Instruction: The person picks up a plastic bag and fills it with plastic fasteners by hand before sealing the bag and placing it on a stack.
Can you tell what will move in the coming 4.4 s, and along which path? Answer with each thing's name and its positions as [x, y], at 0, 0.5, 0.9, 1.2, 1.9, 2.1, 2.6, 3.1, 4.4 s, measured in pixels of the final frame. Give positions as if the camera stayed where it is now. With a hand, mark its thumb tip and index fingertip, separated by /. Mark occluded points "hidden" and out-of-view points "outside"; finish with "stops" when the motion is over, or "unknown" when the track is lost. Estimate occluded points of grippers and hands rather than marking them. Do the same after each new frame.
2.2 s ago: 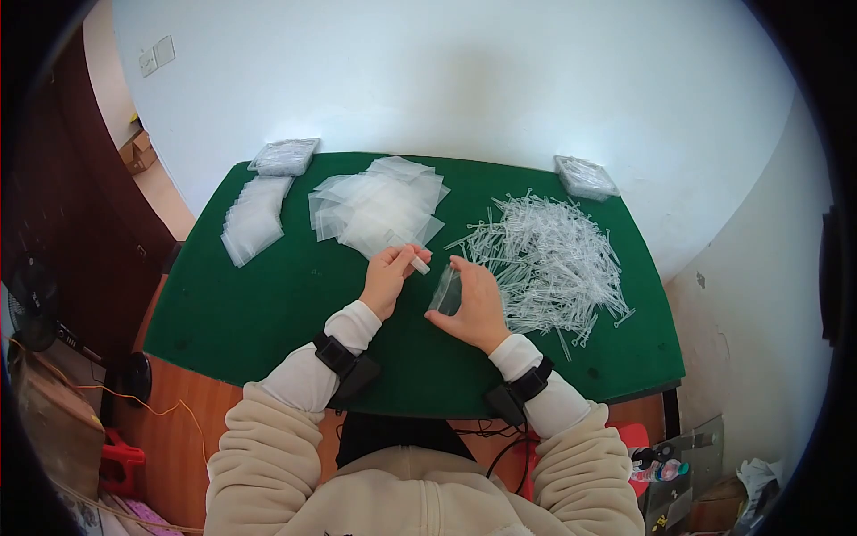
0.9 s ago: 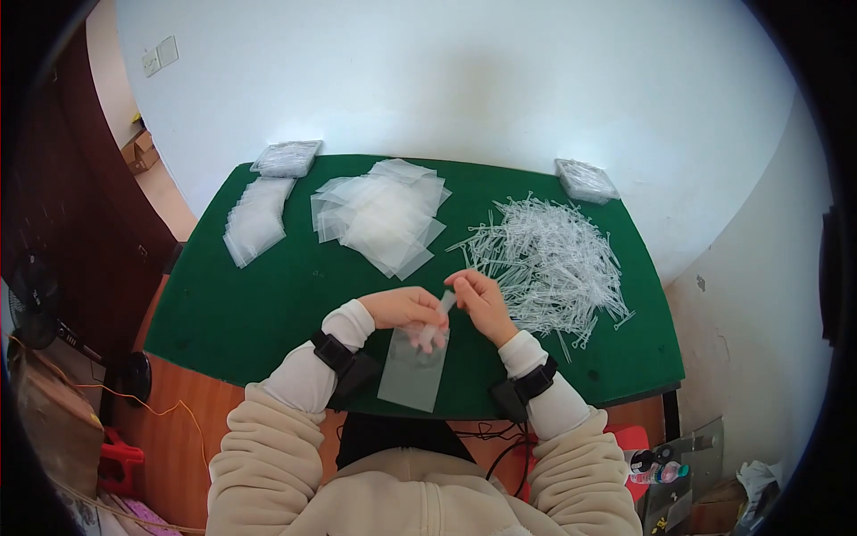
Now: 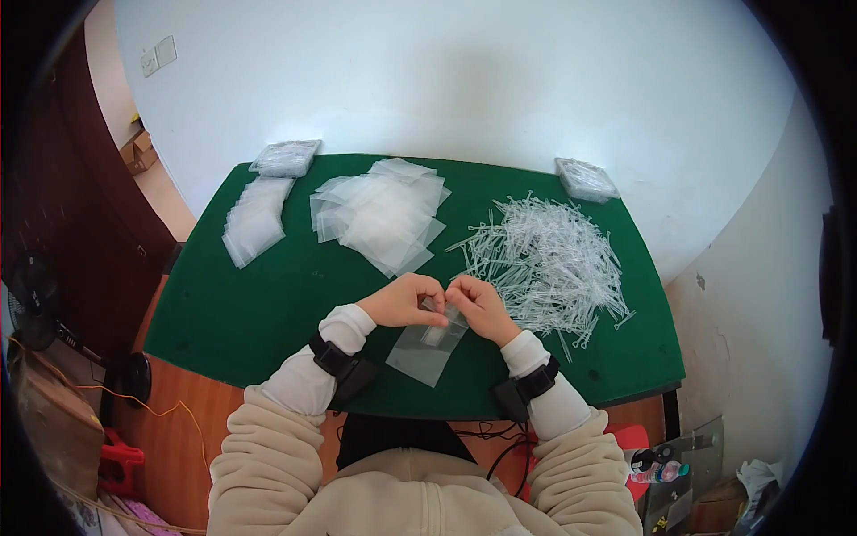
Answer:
small clear zip bag: [427, 343] [438, 295] [432, 285] [431, 295] [441, 274] [445, 265] [440, 278] [443, 272] [452, 275]
bundle of clear plastic fasteners: [435, 328] [447, 283] [437, 278] [430, 291] [438, 273] [444, 270] [437, 274] [442, 276] [446, 279]
left hand: [440, 327]/[434, 318] [438, 286]/[431, 280] [425, 265]/[418, 254] [426, 262]/[422, 269] [429, 263]/[422, 250] [431, 271]/[423, 248] [425, 264]/[422, 244] [433, 285]/[439, 251] [430, 288]/[426, 278]
right hand: [448, 293]/[450, 301] [483, 269]/[459, 276] [454, 289]/[456, 290] [454, 288]/[454, 292] [472, 272]/[466, 279] [484, 265]/[475, 267] [457, 285]/[450, 285] [468, 275]/[459, 276] [475, 270]/[467, 268]

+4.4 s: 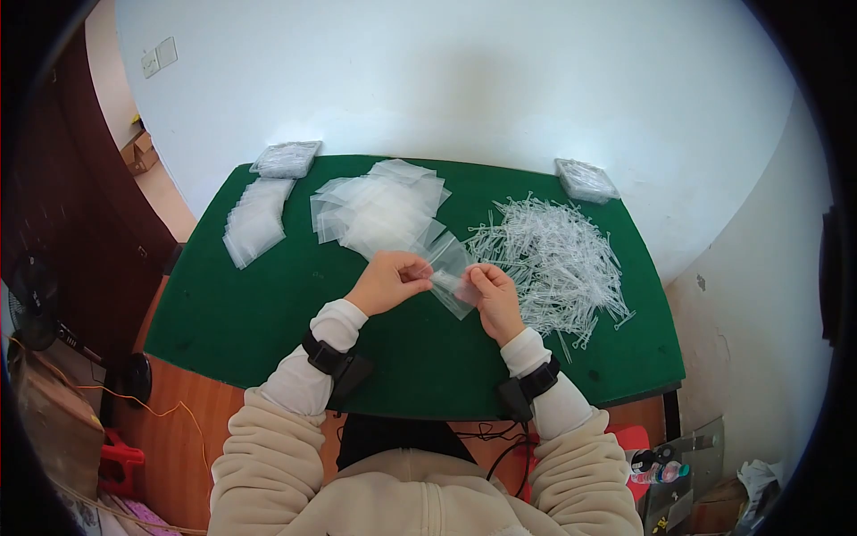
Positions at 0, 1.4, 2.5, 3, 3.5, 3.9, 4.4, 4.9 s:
small clear zip bag: [451, 276] [449, 258] [439, 275] [436, 276] [436, 278] [437, 279] [428, 279] [446, 288]
bundle of clear plastic fasteners: [446, 280] [446, 262] [439, 276] [432, 278] [435, 278] [437, 279] [425, 278] [446, 288]
left hand: [430, 289]/[426, 279] [419, 261]/[420, 253] [426, 278]/[424, 249] [413, 249]/[405, 265] [408, 240]/[418, 254] [411, 243]/[423, 253] [419, 252]/[428, 254] [436, 277]/[449, 264]
right hand: [475, 270]/[467, 269] [463, 281]/[461, 280] [461, 282]/[459, 286] [460, 281]/[458, 287] [472, 273]/[465, 285] [477, 272]/[467, 280] [468, 279]/[475, 252] [439, 313]/[435, 285]

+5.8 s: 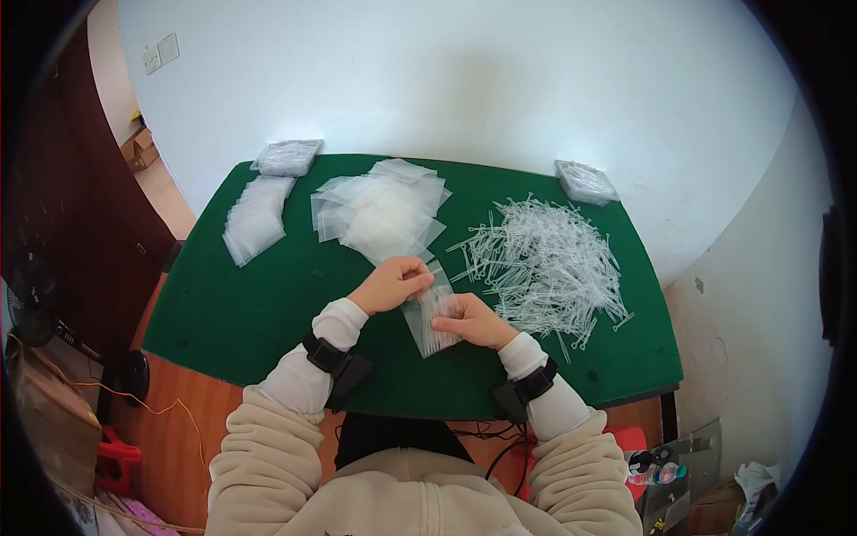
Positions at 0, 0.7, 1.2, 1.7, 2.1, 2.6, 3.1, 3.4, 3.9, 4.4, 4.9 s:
small clear zip bag: [430, 310] [428, 289] [438, 325] [445, 311] [449, 311] [451, 313] [452, 316] [445, 320] [445, 331] [455, 314] [454, 322]
bundle of clear plastic fasteners: [433, 314] [432, 292] [437, 331] [444, 320] [448, 319] [450, 322] [452, 326] [446, 328] [445, 337] [454, 323] [450, 330]
left hand: [430, 283]/[427, 285] [416, 254]/[412, 260] [444, 294]/[440, 298] [431, 287]/[430, 288] [438, 292]/[435, 295] [447, 316]/[444, 322] [444, 294]/[444, 298] [441, 287]/[439, 293] [448, 296]/[444, 300] [436, 287]/[435, 293] [439, 294]/[434, 292]
right hand: [434, 323]/[431, 323] [459, 285]/[456, 309] [452, 289]/[452, 297] [460, 283]/[461, 290] [463, 278]/[464, 287] unknown

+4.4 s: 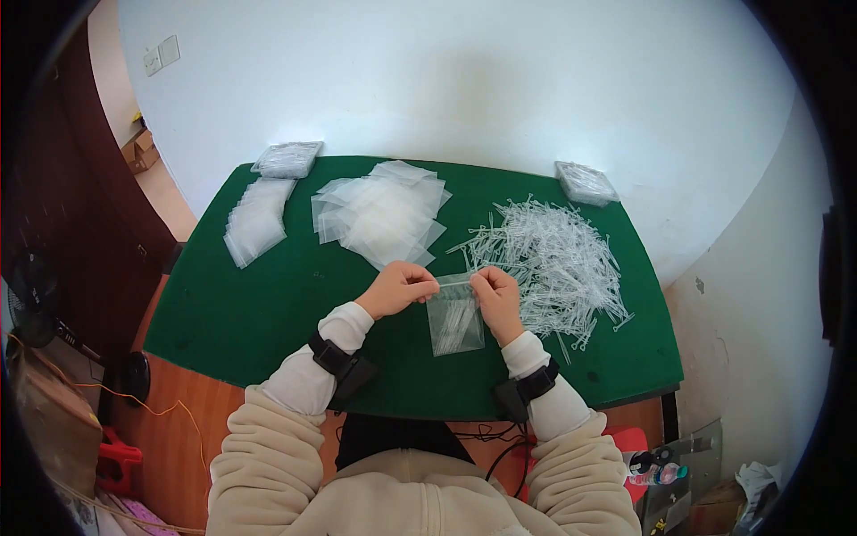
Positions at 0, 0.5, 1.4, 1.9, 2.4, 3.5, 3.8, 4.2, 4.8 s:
small clear zip bag: [455, 315] [454, 323] [435, 318] [433, 324] [445, 316] [426, 327] [444, 323] stops
bundle of clear plastic fasteners: [454, 324] [450, 331] [431, 326] [430, 330] [442, 324] [423, 332] [441, 331] stops
right hand: [473, 278]/[471, 284] [454, 297]/[454, 290] [457, 293]/[462, 291] [455, 296]/[459, 293] [465, 289]/[469, 287] [454, 294]/[456, 293] [466, 285]/[471, 286] [476, 281]/[475, 285] [458, 293]/[455, 301]

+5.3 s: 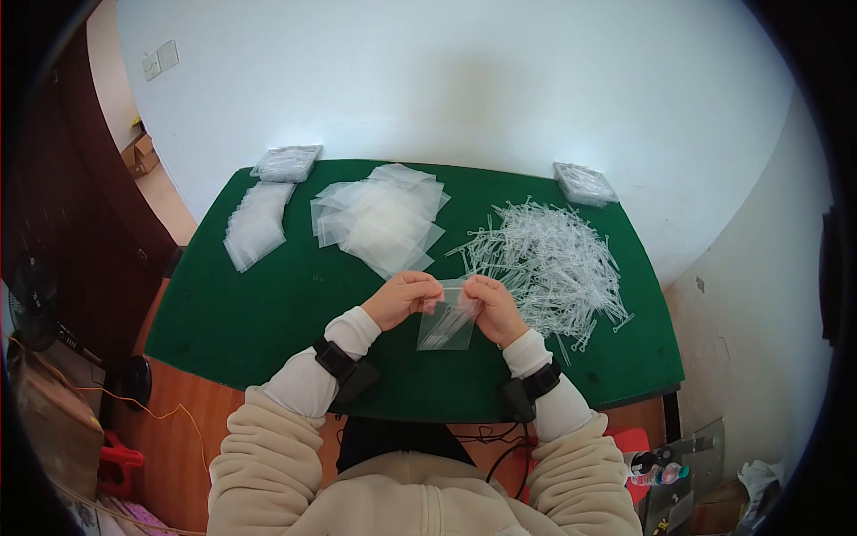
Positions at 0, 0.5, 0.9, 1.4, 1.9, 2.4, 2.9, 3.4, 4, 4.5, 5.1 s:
small clear zip bag: [447, 315] [456, 317] [450, 332] [464, 304] [451, 330] [451, 320] [443, 329] [450, 319] [462, 337] [439, 345] [444, 332]
bundle of clear plastic fasteners: [446, 324] [452, 328] [451, 340] [461, 315] [451, 338] [453, 329] [445, 338] [449, 329] [460, 343] [439, 349] [445, 337]
left hand: [436, 286]/[438, 295] [430, 281]/[436, 291] [438, 306]/[439, 315] [422, 276]/[424, 287] [444, 300]/[440, 312] [419, 265]/[424, 277] [441, 298]/[437, 311] [430, 290]/[428, 301] [449, 305]/[454, 300] [448, 310]/[442, 316] [441, 300]/[439, 306]
right hand: [468, 286]/[467, 292] [473, 280]/[472, 286] [454, 296]/[454, 302] [484, 274]/[482, 280] [457, 290]/[455, 297] [469, 280]/[467, 287] [476, 277]/[472, 287] [463, 283]/[465, 294] [453, 292]/[448, 296] [451, 296]/[448, 299] [455, 291]/[457, 297]

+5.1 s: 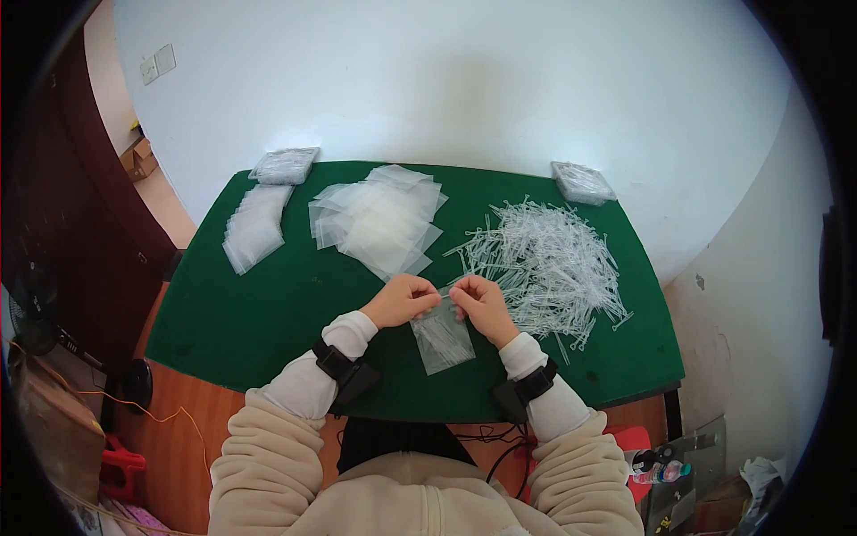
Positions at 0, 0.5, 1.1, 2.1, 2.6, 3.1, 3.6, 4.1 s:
small clear zip bag: [442, 332] [453, 318] [452, 336] [436, 327] [446, 335] [443, 342] [429, 324] [436, 325]
left hand: [439, 301]/[437, 307] [431, 291]/[429, 297] [435, 309]/[431, 305] [422, 298]/[419, 297] [422, 307]/[418, 303] [437, 314]/[431, 311] [425, 301]/[420, 299] [418, 293]/[415, 290]

